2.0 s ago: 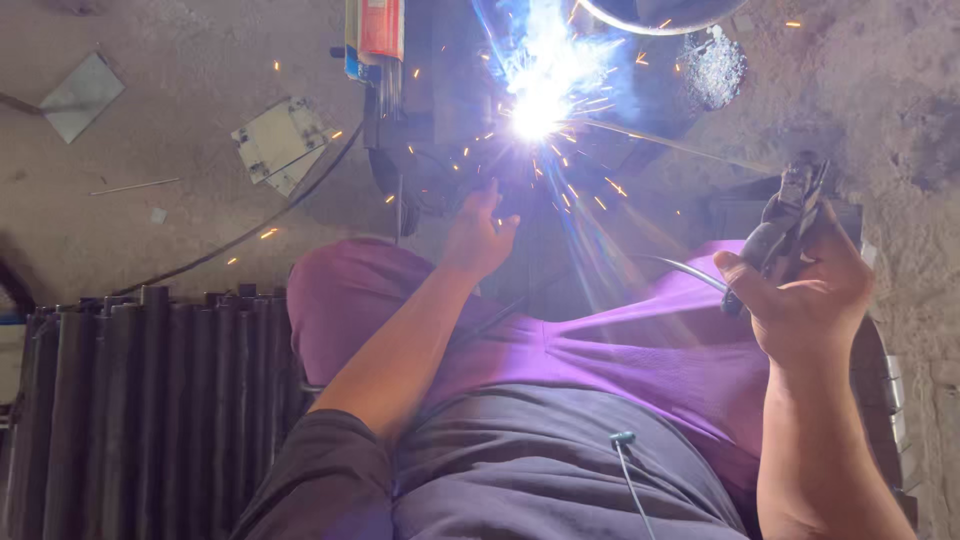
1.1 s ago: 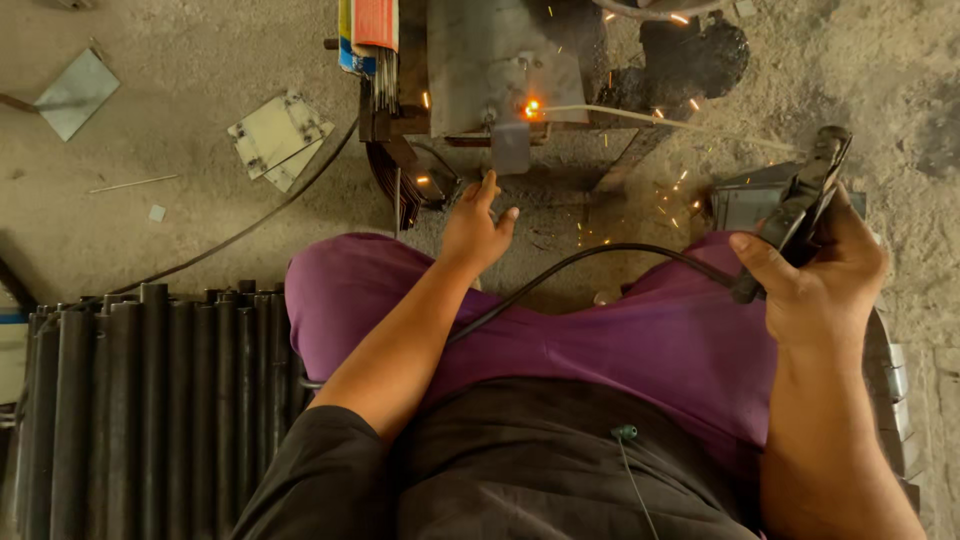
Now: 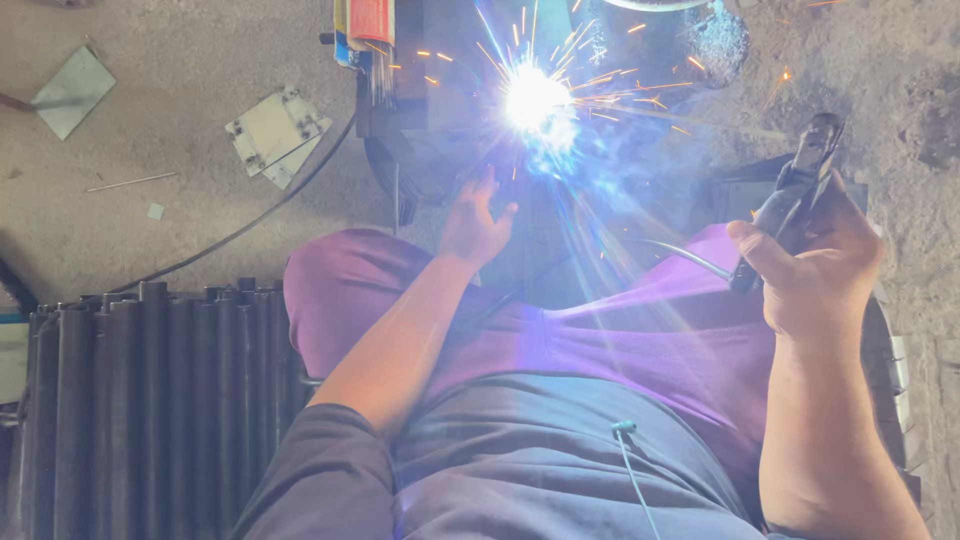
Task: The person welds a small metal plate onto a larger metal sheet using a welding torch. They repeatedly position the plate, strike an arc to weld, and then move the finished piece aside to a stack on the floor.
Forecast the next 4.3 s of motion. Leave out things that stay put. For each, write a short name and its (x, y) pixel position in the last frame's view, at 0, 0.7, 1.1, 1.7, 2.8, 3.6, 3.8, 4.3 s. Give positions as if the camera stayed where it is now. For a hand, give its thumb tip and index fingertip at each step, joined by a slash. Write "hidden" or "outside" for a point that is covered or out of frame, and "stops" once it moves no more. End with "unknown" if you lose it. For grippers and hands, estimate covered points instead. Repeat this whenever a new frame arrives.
black welding electrode holder with rod: (794, 195) (798, 195) (799, 190) (799, 190) (792, 191) (538, 246) (420, 274) (369, 255)
left hand: (513, 205)/(489, 160) (515, 206)/(498, 166) (514, 207)/(488, 163) (514, 209)/(491, 167) (516, 213)/(492, 171) (540, 248)/(506, 184) (548, 239)/(532, 190) (557, 220)/(563, 203)
right hand: (739, 230)/(774, 201) (741, 233)/(776, 204) (747, 235)/(775, 204) (742, 223)/(783, 180) (736, 226)/(777, 186) (523, 293)/(558, 190) (447, 317)/(407, 235) (395, 296)/(348, 213)

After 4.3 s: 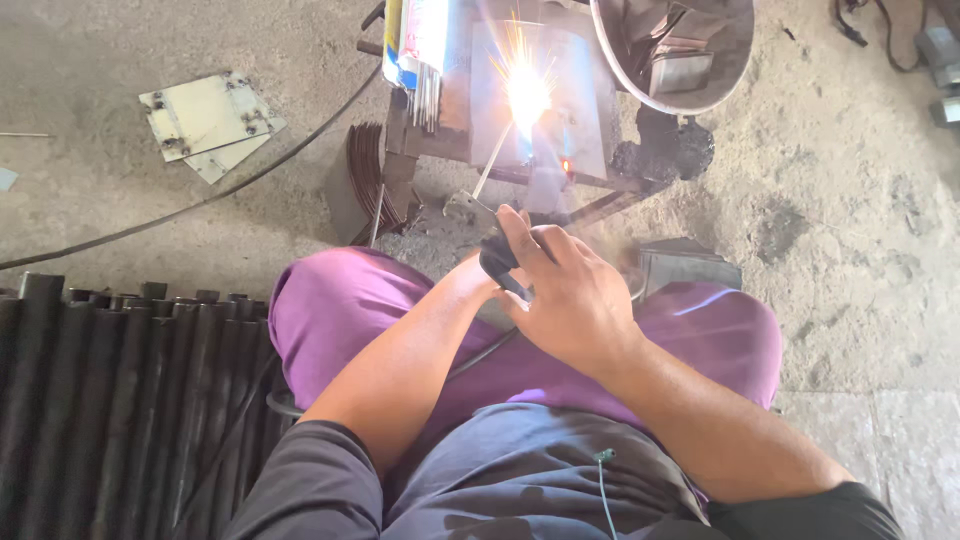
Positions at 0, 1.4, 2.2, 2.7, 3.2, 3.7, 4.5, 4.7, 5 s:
black welding electrode holder with rod: (499, 252) (497, 246) (499, 244) (496, 245) (502, 257) (504, 272) (608, 210) (729, 193) (553, 289)
left hand: (550, 253)/(552, 239) (537, 225)/(525, 204) (548, 231)/(558, 219) (541, 219)/(554, 202) (542, 223)/(547, 201) (553, 239)/(546, 208) (550, 278)/(546, 219) (549, 282)/(543, 223) (548, 280)/(543, 227)
right hand: (504, 297)/(505, 207) (507, 295)/(507, 204) (509, 292)/(506, 203) (504, 290)/(504, 203) (506, 297)/(505, 213) (514, 320)/(505, 230) (567, 258)/(607, 189) (706, 184)/(711, 162) (571, 314)/(560, 258)

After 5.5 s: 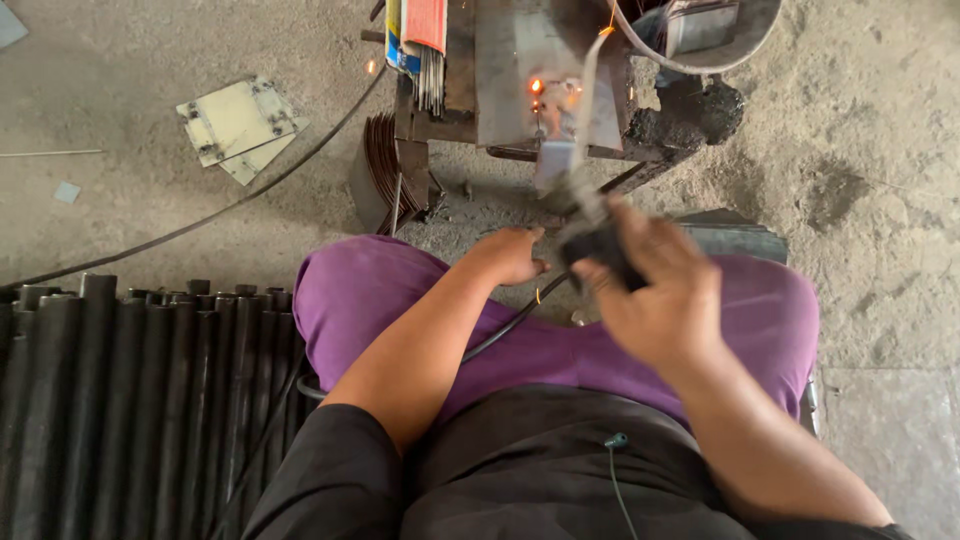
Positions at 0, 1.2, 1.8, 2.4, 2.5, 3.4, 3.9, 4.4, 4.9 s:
black welding electrode holder with rod: (597, 240) (509, 263) (512, 272) (513, 271) (514, 271) (522, 264) (535, 263) (757, 214) (714, 220)
left hand: (546, 269)/(538, 227) (543, 264)/(537, 223) (541, 264)/(536, 223) (539, 264)/(535, 225) (539, 263)/(535, 224) (535, 265)/(531, 225) (530, 264)/(525, 223) (523, 259)/(519, 217) (515, 252)/(512, 221)
right hand: (583, 263)/(614, 196) (521, 294)/(518, 235) (517, 302)/(517, 238) (518, 300)/(519, 238) (517, 300)/(520, 236) (524, 298)/(523, 230) (534, 292)/(535, 225) (755, 217)/(756, 202) (673, 241)/(712, 206)

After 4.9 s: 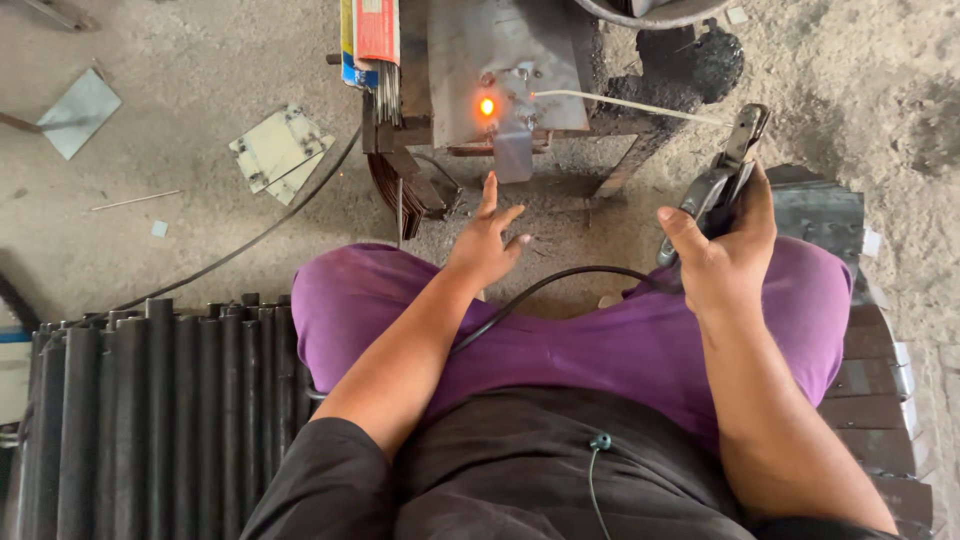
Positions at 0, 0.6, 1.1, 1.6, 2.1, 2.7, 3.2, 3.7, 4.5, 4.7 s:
black welding electrode holder with rod: (720, 177) (704, 174) (636, 214) (618, 237) (646, 214) (706, 190) (684, 185) stops
right hand: (665, 211)/(721, 159) (652, 204)/(700, 156) (611, 244)/(649, 181) (610, 256)/(631, 205) (607, 239)/(665, 169) (691, 186)/(700, 175) (633, 217)/(685, 168) (638, 217)/(686, 166) (642, 213)/(678, 160) (643, 213)/(676, 165)

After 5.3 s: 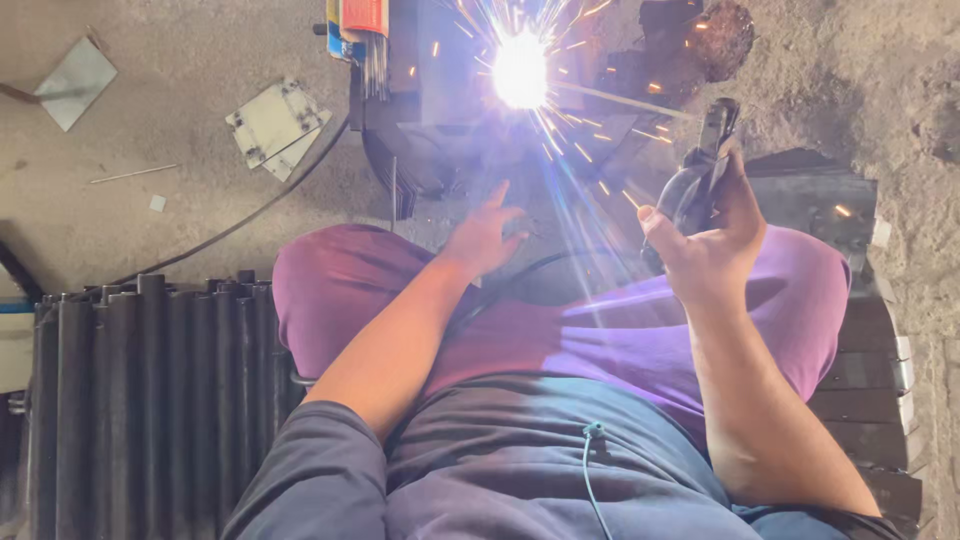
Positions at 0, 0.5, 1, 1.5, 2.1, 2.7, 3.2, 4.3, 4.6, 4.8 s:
black welding electrode holder with rod: (699, 174) (699, 174) (694, 174) (721, 166) (752, 157) (763, 77) (728, 66) (740, 52) stops
metal sheet with small welded plate: (494, 56) (494, 56) (494, 56) (494, 56) (495, 49) (516, 49) (518, 29) (528, 31) stops
left hand: (523, 239)/(521, 213) (525, 237)/(524, 215) (522, 241)/(523, 217) (499, 177)/(507, 180) (472, 170)/(508, 184) (429, 119)/(448, 153) (432, 141)/(440, 148) (433, 132)/(440, 128) stops
right hand: (646, 209)/(687, 159) (646, 211)/(687, 167) (644, 211)/(692, 155) (674, 186)/(707, 150) (757, 167)/(736, 162) (730, 115)/(780, 58) (694, 120)/(749, 59) (715, 99)/(747, 36) (715, 105)/(758, 34) (716, 105)/(761, 33)

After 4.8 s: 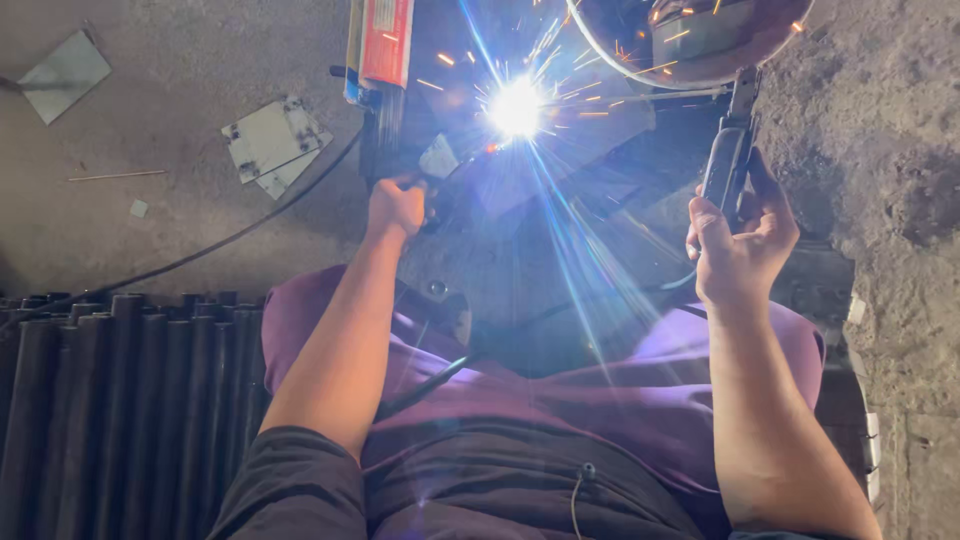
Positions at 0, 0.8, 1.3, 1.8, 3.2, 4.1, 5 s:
black welding electrode holder with rod: (727, 159) (728, 161) (725, 160) (806, 219) hidden hidden (668, 316)
metal sheet with small welded plate: (537, 131) (539, 131) (539, 132) (531, 127) (563, 125) (822, 314) (863, 347)
left hand: (422, 183)/(427, 177) (423, 182)/(428, 178) (421, 188)/(426, 188) (426, 188)/(430, 183) (465, 135)/(481, 156) (660, 106)/(666, 159) (389, 168)/(406, 187)
right hand: (700, 206)/(744, 145) (700, 206)/(727, 148) (699, 203)/(721, 154) (850, 224)/(796, 199) (746, 339)/(758, 331) (868, 343)/(833, 321) (797, 339)/(789, 323)

